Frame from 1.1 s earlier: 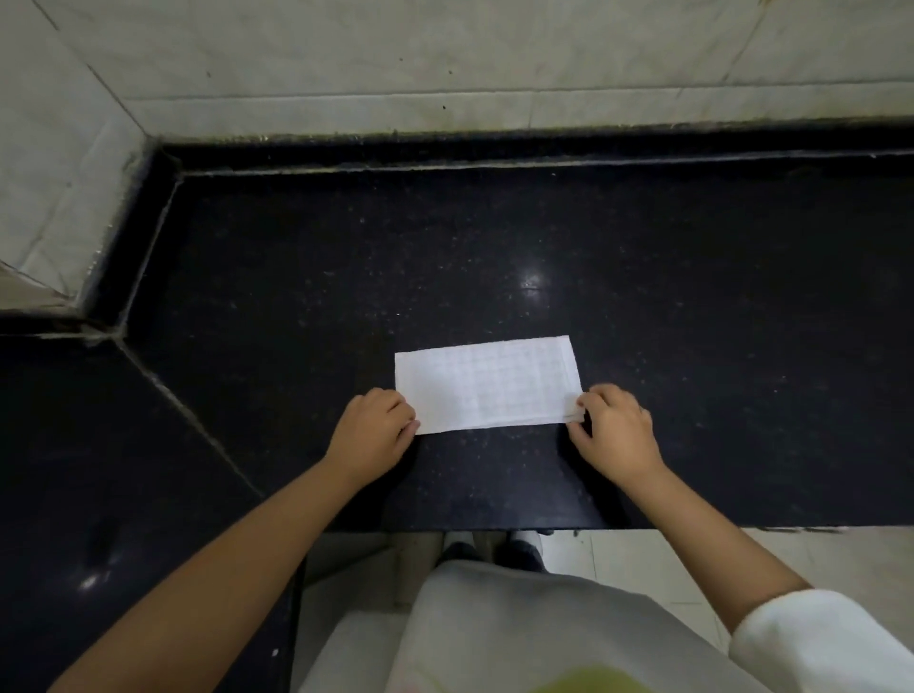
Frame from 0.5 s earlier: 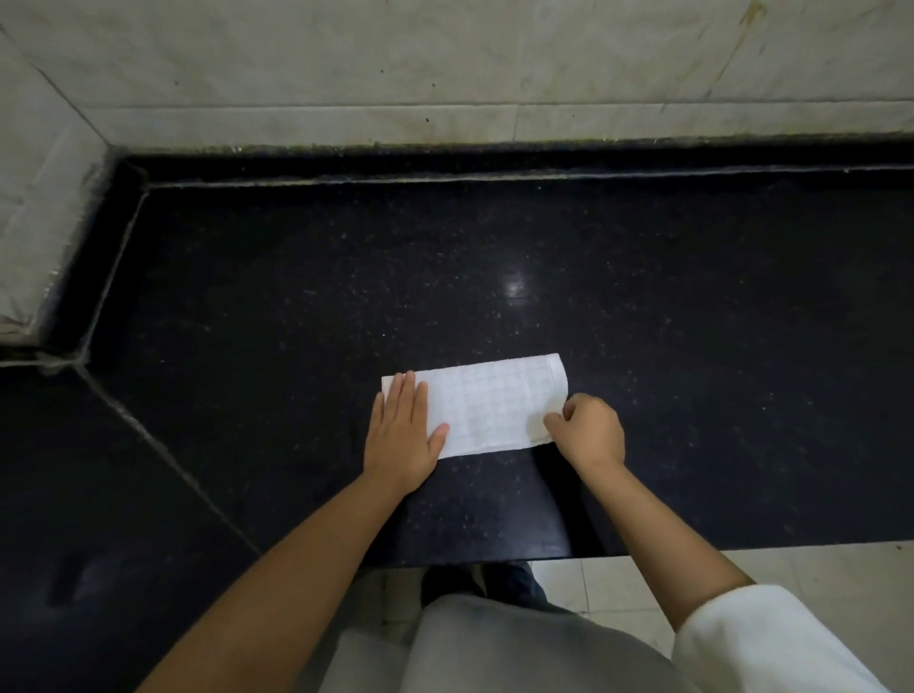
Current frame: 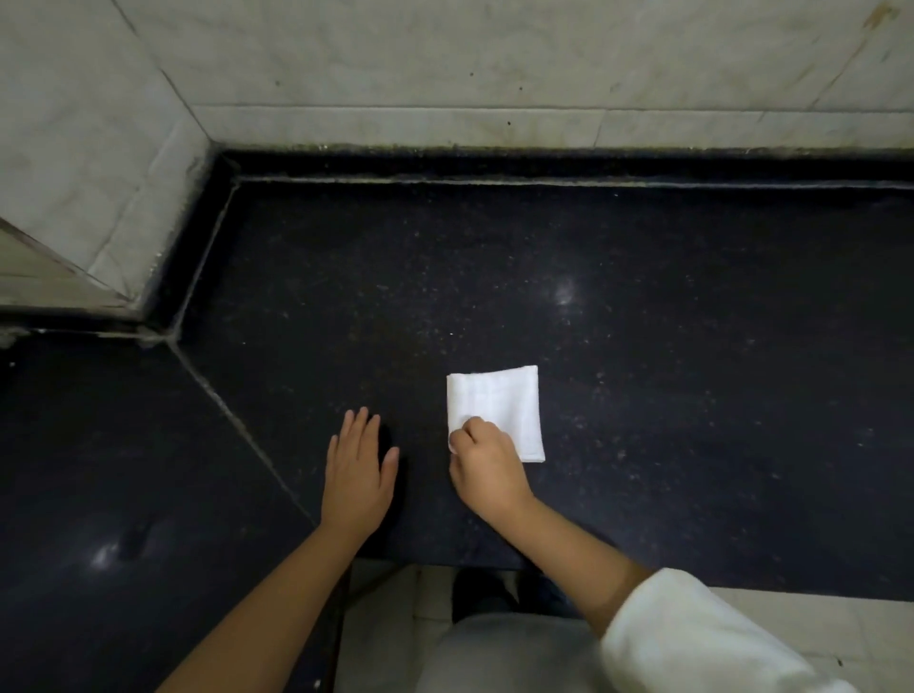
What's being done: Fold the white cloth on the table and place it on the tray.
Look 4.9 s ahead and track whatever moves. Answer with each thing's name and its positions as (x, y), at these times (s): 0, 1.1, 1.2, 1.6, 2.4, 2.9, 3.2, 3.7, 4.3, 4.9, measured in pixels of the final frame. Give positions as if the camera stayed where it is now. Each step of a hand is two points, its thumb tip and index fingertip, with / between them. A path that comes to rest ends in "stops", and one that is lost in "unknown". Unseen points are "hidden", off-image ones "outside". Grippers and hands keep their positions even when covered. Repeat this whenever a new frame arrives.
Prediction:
white cloth: (496, 412) (498, 412) (525, 414) (859, 545) outside hidden hidden outside outside outside
left hand: (393, 447)/(373, 412) (484, 479)/(485, 451) (489, 458)/(496, 455) (767, 500)/(838, 496) outside unknown
right hand: (464, 477)/(462, 470) (545, 439)/(543, 439) (574, 434)/(567, 433) outside unknown

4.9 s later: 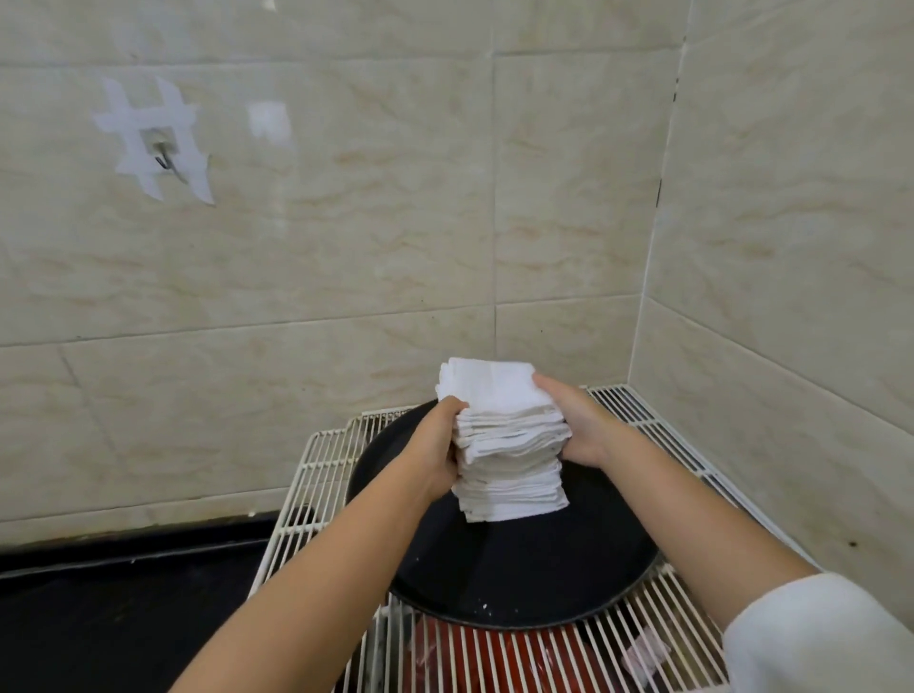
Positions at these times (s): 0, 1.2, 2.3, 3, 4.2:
white cloth: (494, 387) (486, 398) (508, 402) (494, 397) (505, 414)
left hand: (469, 419)/(471, 427) (486, 424)/(484, 414) (472, 396)/(488, 423) (467, 410)/(493, 430) (486, 408)/(464, 395)
right hand: (529, 380)/(510, 400) (528, 441)/(508, 401) (555, 394)/(516, 417) (537, 391)/(512, 415) (531, 456)/(531, 420)

